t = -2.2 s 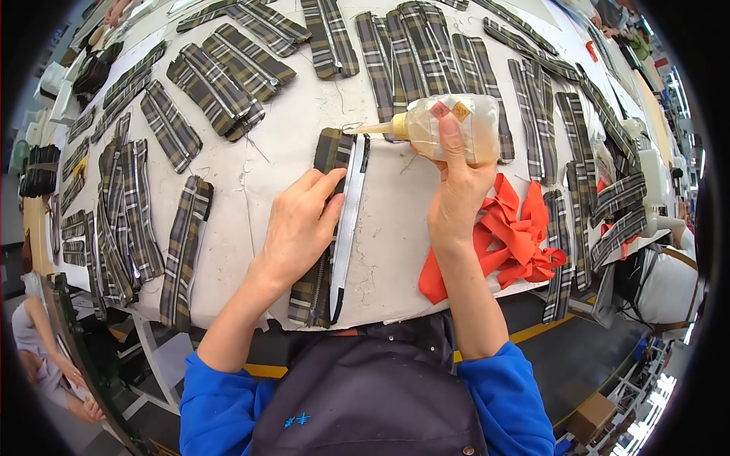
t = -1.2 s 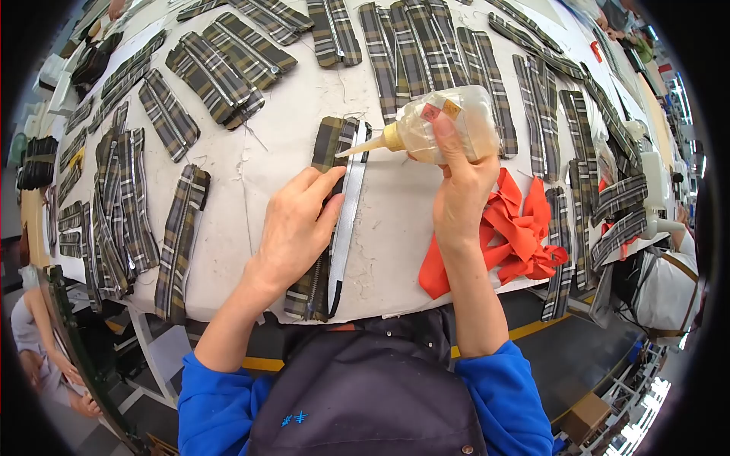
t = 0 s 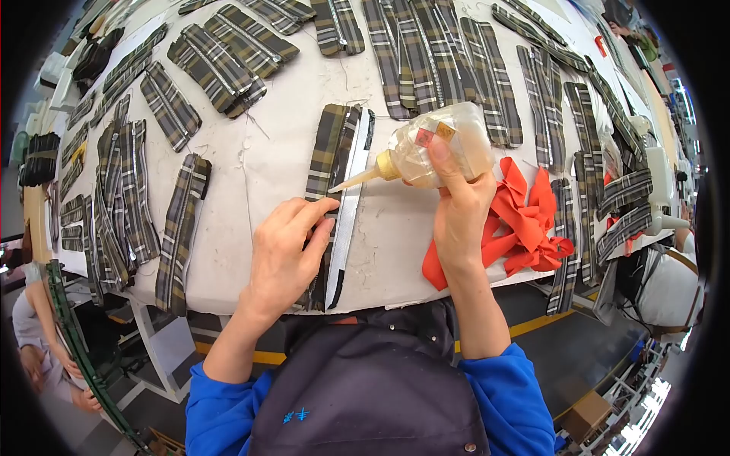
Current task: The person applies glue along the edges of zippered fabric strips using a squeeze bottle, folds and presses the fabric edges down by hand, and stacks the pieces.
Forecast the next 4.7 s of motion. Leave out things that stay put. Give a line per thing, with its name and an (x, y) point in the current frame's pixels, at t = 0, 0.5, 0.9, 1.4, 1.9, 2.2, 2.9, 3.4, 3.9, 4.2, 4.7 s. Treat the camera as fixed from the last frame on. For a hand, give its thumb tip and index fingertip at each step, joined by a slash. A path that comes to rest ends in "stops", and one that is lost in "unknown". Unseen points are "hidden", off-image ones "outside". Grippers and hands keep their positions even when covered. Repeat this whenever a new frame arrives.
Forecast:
translucent glue squeeze bottle: (436, 147) (436, 163) (430, 182) (428, 198) (423, 218) (417, 231) (406, 264) (575, 205) (533, 198) (468, 194) (486, 194)
left hand: (328, 224)/(333, 202) (324, 253)/(318, 229) (317, 256)/(306, 226) (318, 287)/(308, 255) (314, 297)/(299, 260) (309, 302)/(294, 267) (271, 302)/(268, 284) (250, 301)/(242, 290) (245, 315)/(245, 309) (253, 323)/(254, 319) (239, 319)/(239, 316)
right hand: (440, 143)/(450, 123) (438, 162)/(444, 138) (431, 183)/(436, 155) (429, 205)/(434, 171) (423, 228)/(429, 190) (415, 241)/(422, 203) (397, 284)/(404, 243) (588, 227)/(571, 185) (566, 188)/(527, 161) (455, 195)/(479, 168) (465, 147)/(498, 135)

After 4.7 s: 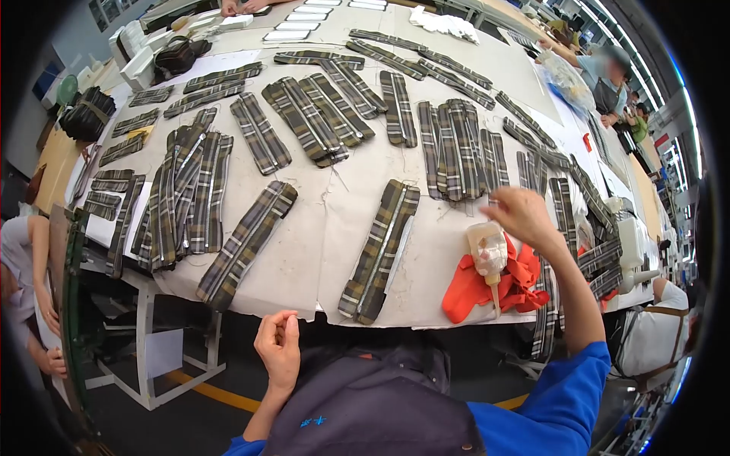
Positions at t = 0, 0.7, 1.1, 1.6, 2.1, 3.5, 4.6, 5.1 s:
plaid zippered fabric strip: (381, 251) (381, 251) (379, 254) (379, 254) (379, 256) (470, 51) (457, 108) (456, 109)
plaid zippered fabric strip: (430, 148) (430, 148) (430, 148) (430, 148) (430, 148) (430, 148) (429, 144) (425, 168)
left hand: (293, 317)/(293, 315) (336, 339)/(340, 333) (344, 338)/(349, 331) (342, 338)/(349, 332) (330, 340)/(337, 334) (430, 186)/(423, 183) (432, 175)/(423, 175) (419, 184)/(412, 185)
right hand: (479, 214)/(498, 210) (409, 183)/(405, 183) (406, 197)/(408, 187) (402, 199)/(407, 184) (415, 196)/(418, 188) (499, 27)/(502, 21) (490, 125)/(498, 130) (516, 145)/(521, 143)

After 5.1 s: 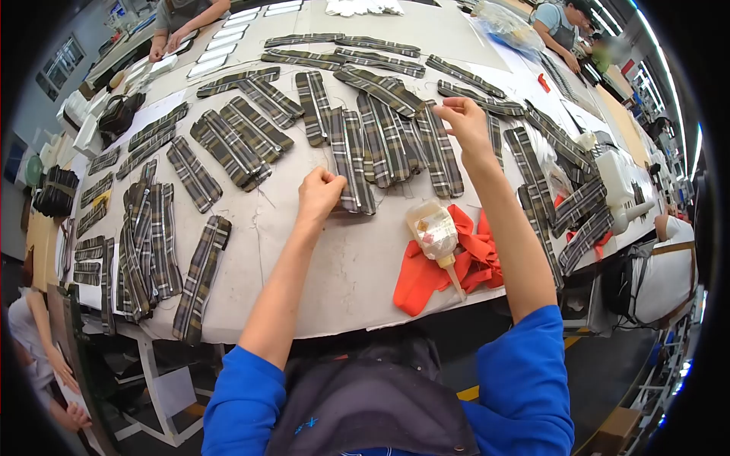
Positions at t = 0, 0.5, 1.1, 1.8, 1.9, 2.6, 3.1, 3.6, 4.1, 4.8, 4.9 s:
plaid zippered fabric strip: (351, 161) (345, 201) (342, 178) (369, 142) stops
plaid zippered fabric strip: (132, 260) (132, 260) (132, 260) (132, 260) (132, 260) (132, 260) (136, 270) (173, 303) (238, 270) (299, 259) (297, 263)
left hand: (341, 181)/(335, 184) (330, 229)/(322, 228) (342, 169)/(335, 158) (363, 169)/(353, 164) (344, 205)/(338, 197) (143, 348)/(147, 342) (130, 310)/(141, 315) (181, 342)/(190, 344) (211, 303)/(227, 304) (272, 242)/(265, 230) (273, 230)/(268, 221)
right hand: (436, 108)/(446, 104) (443, 184)/(446, 175) (443, 196)/(444, 185) (484, 252)/(481, 240) (475, 264)/(472, 252) (313, 300)/(316, 292) (266, 304)/(270, 299) (139, 289)/(142, 289) (202, 261)/(196, 245) (279, 224)/(281, 208) (280, 225)/(281, 212)

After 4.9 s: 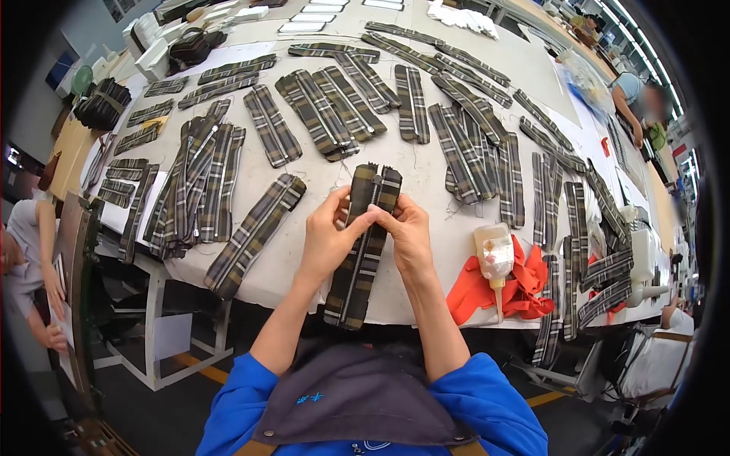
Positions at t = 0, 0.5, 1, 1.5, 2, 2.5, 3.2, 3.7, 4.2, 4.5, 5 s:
translucent glue squeeze bottle: (494, 253) (494, 253) (494, 253) (494, 254) (476, 248) (557, 229) (490, 179) (472, 164) (471, 169) (472, 171) (471, 180)
plaid zippered fabric strip: (363, 246) (359, 246) (369, 234) stops
left hand: (367, 208)/(361, 198) (358, 193)/(360, 196) (380, 168)/(376, 169) (385, 225)/(381, 212) (398, 221)/(390, 207) (386, 214)/(389, 208) (390, 201)/(396, 189) (393, 196)/(398, 184) (393, 209)/(396, 192) (384, 229)/(392, 210) (371, 254)/(380, 232)
right hand: (374, 206)/(375, 193) (385, 197)/(379, 198) (407, 184)/(401, 188) (506, 257)/(516, 252) (469, 260)/(493, 241) (572, 239)/(568, 224) (489, 176)/(497, 163) (465, 160)/(480, 153) (465, 163)/(481, 158) (468, 164)/(480, 161) (468, 173)/(476, 169)

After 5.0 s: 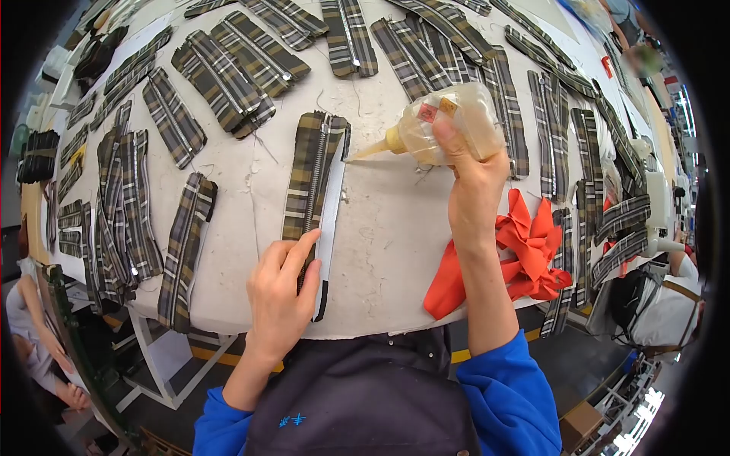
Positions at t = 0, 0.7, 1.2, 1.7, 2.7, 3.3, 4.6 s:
translucent glue squeeze bottle: (447, 125) (437, 149) (426, 189) (412, 233) (394, 304) (476, 137) (436, 125)
plaid zippered fabric strip: (313, 214) (310, 219) (309, 222) (308, 227) (308, 232) (307, 223) (309, 219)
left hand: (312, 264)/(316, 233) (304, 270)/(310, 249) (302, 270)/(307, 250) (301, 272)/(306, 252) (302, 268)/(304, 248) (320, 189)/(325, 166) (317, 188)/(319, 164)
right hand: (439, 121)/(454, 108) (432, 148)/(443, 126) (420, 195)/(433, 164) (407, 239)/(423, 202) (401, 307)/(407, 266) (494, 128)/(487, 107) (432, 121)/(452, 110)

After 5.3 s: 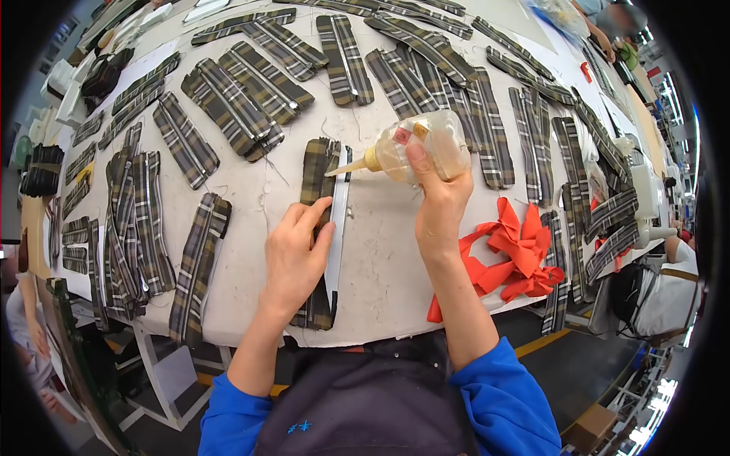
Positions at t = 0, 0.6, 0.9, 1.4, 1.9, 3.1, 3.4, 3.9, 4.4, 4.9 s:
translucent glue squeeze bottle: (420, 148) (414, 166) (410, 179) (402, 204) (398, 228) (395, 270) (393, 280) (449, 271) (571, 256) (511, 250)
plaid zippered fabric strip: (319, 233) (319, 233) (319, 232) (321, 239) (321, 240) (318, 245) (318, 245) (317, 244) (317, 244) (326, 250)
left hand: (328, 227)/(329, 200) (317, 264)/(319, 236) (313, 279)/(315, 252) (316, 307)/(306, 269) (312, 322)/(299, 282) (305, 335)/(288, 299) (301, 334)/(284, 299) (283, 323)/(276, 299) (308, 226)/(291, 209) (312, 228)/(298, 220)
right hand: (416, 145)/(429, 129) (408, 163)/(422, 146) (403, 178)/(417, 158) (396, 206)/(409, 179) (392, 232)/(404, 203) (393, 277)/(399, 244) (391, 291)/(398, 254) (472, 271)/(447, 237) (590, 255)/(577, 229) (509, 239)/(519, 218)

